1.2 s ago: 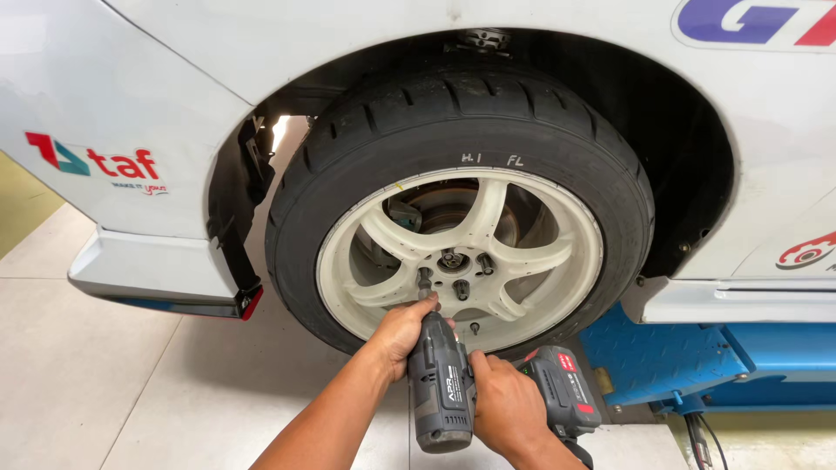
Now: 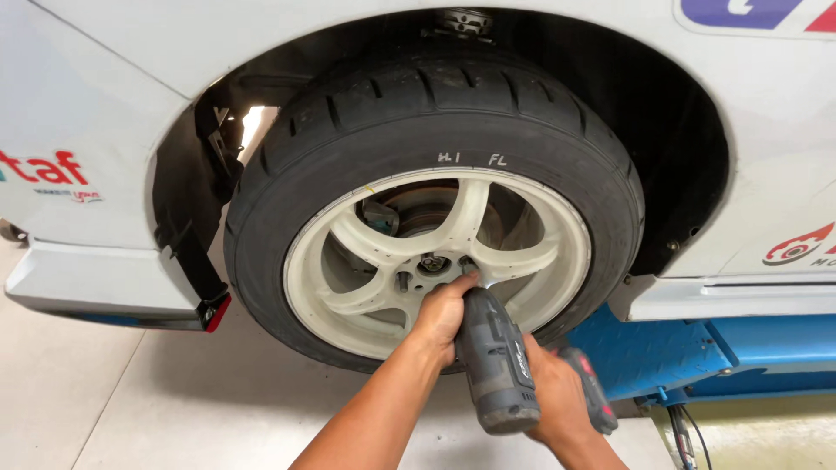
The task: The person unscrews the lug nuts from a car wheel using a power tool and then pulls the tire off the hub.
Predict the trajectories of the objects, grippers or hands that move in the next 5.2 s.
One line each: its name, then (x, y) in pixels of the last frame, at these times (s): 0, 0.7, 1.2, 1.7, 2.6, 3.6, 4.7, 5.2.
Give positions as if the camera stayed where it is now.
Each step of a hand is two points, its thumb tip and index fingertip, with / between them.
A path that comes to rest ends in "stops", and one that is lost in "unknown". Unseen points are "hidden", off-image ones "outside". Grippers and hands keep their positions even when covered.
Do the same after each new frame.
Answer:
cordless impact wrench: (499, 359) (501, 394) (449, 359) (444, 345) (453, 389) (464, 382) outside hidden
left hand: (481, 274)/(478, 292) (484, 282)/(481, 298) (428, 262)/(438, 275) (438, 260)/(435, 268) (436, 261)/(443, 281) (453, 296)/(440, 322) outside unknown
right hand: (513, 380)/(515, 359) (517, 412)/(521, 378) (479, 381)/(478, 347) (481, 385)/(479, 345) (472, 404)/(477, 370) (481, 406)/(490, 387) outside unknown

